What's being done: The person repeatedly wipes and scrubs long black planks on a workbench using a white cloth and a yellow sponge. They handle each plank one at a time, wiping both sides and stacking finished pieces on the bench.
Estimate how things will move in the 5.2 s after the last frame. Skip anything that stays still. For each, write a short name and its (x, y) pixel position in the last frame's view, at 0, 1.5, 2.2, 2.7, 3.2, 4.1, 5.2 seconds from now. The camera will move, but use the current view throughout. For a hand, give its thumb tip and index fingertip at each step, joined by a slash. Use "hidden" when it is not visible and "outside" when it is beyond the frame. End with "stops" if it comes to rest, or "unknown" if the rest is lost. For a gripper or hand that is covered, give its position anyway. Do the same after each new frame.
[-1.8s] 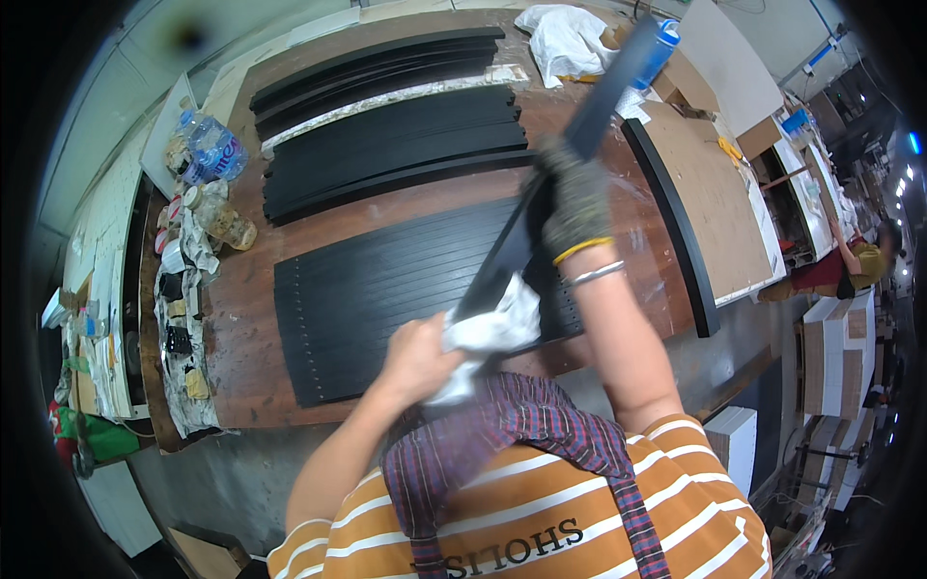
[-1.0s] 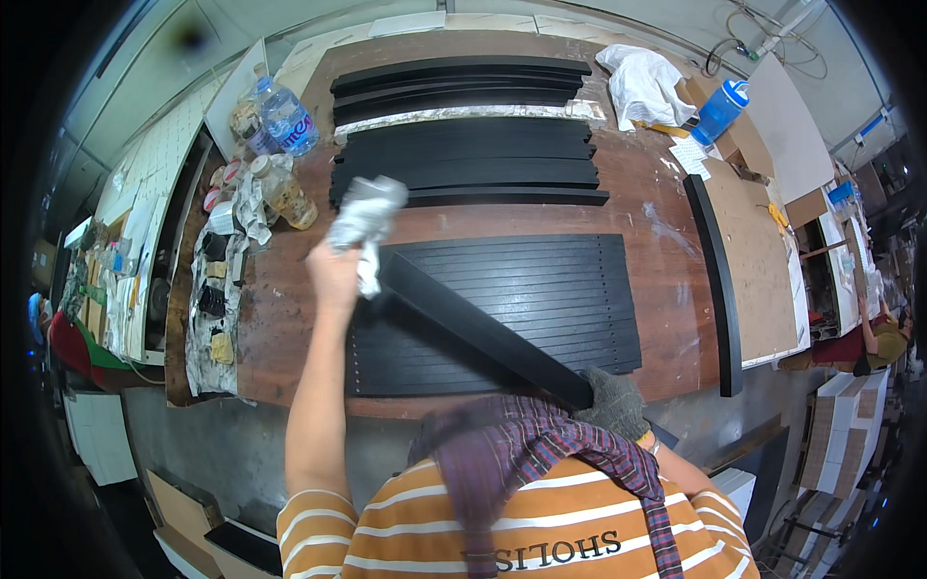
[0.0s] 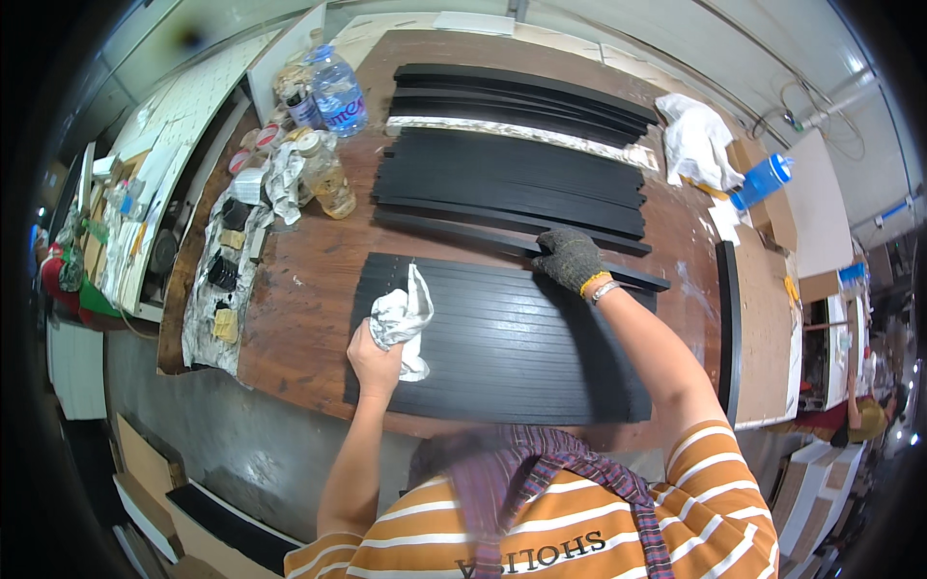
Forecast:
stained white cloth: (403, 318) (520, 320) (440, 404) (545, 396) (454, 370) (463, 372) (590, 399)
long black plank: hidden (522, 264) (645, 323) (671, 333) (541, 258) (505, 233) (505, 233)
long black plank: hidden hidden hidden hidden hidden (501, 282) (522, 310)
left hand: (400, 332)/(384, 327) (507, 276)/(506, 263) (450, 400)/(453, 369) (537, 394)/(533, 346) (465, 369)/(445, 344) (453, 372)/(445, 349) (536, 353)/(553, 322)
right hand: (538, 258)/(544, 248) (567, 382)/(591, 359) (757, 260)/(738, 257) (776, 276)/(755, 266) (550, 279)/(569, 248) (534, 285)/(544, 274) (572, 409)/(601, 379)

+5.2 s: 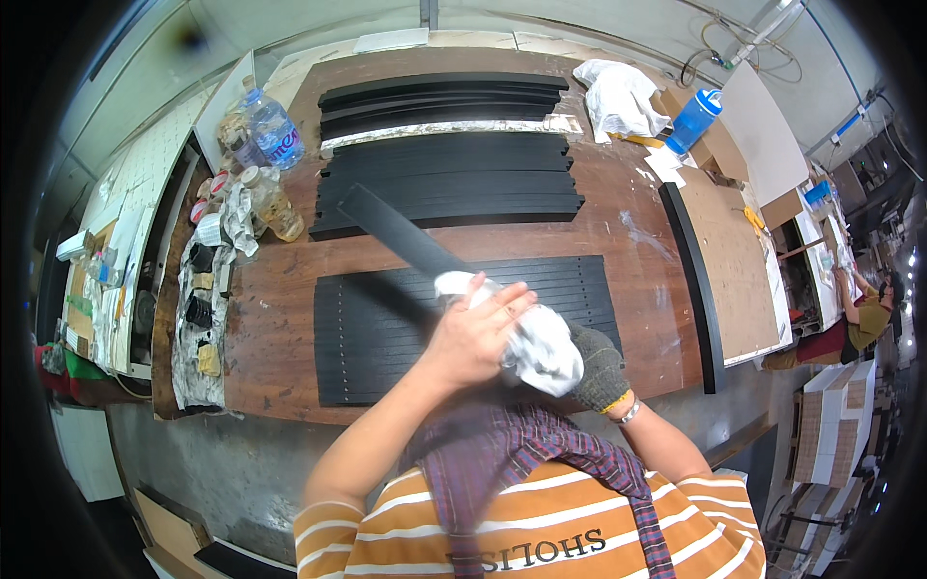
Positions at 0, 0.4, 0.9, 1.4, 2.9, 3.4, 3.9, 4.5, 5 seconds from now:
stained white cloth: (529, 340) (448, 267) (494, 275) (574, 311) (226, 320) (226, 320) (226, 320) (303, 315) (281, 368)
yellow sponge: (207, 359) (207, 359) (207, 359) (207, 359) (249, 282) (261, 291) (210, 358) stops
long black plank: (461, 281) (459, 207) (535, 246) (564, 252) (389, 338) (400, 333) (411, 346) (457, 367) (445, 250)
left hand: (480, 317)/(487, 282) (452, 256)/(447, 235) (506, 327)/(502, 283) (517, 337)/(514, 269) (259, 321)/(245, 286) (264, 329)/(252, 297) (251, 351)/(232, 331) (315, 329)/(304, 304) (272, 373)/(270, 367)
right hand: (532, 367)/(556, 333) (506, 326)/(536, 287) (582, 150)/(556, 154) (654, 167)/(625, 175) (449, 399)/(463, 393) (455, 399)/(470, 392) (485, 376)/(489, 341) (508, 386)/(512, 350) (472, 264)/(482, 248)

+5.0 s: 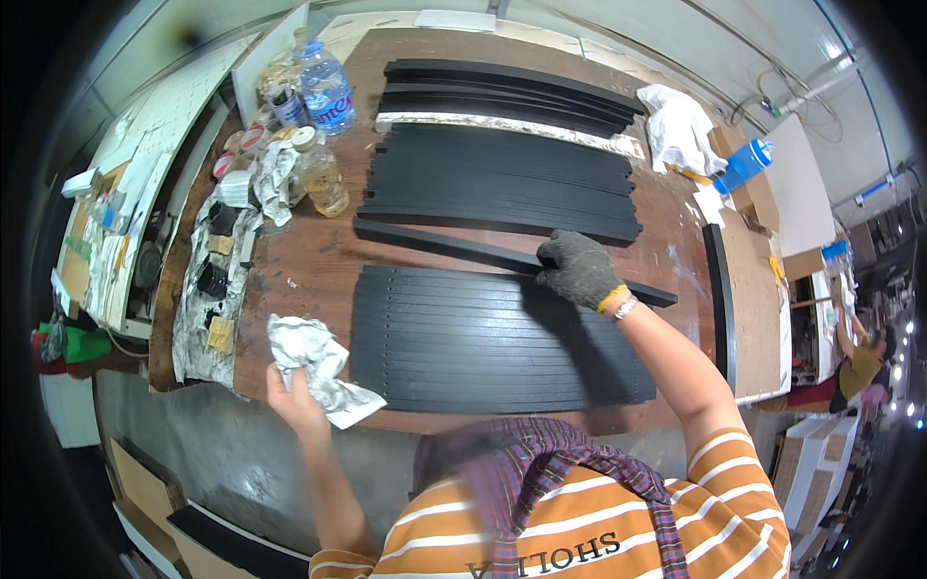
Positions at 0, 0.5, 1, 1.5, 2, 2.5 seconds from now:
stained white cloth: (319, 368) (329, 390) (492, 298) (342, 256) (607, 322) (480, 391)
long black plank: (507, 258) (499, 229) stops
long black plank: (500, 278) (500, 278) (523, 267) (570, 300) (579, 266) (683, 307)
left hand: (297, 364)/(295, 356) (305, 396)/(288, 381) (448, 314)/(469, 274) (346, 246)/(342, 223) (579, 275)/(581, 254) (456, 387)/(457, 371)
right hand: (535, 278)/(544, 262) (534, 275)/(546, 267) (555, 260)/(561, 257) (614, 373)/(642, 353) (654, 248)/(646, 229) (758, 237)/(738, 235)

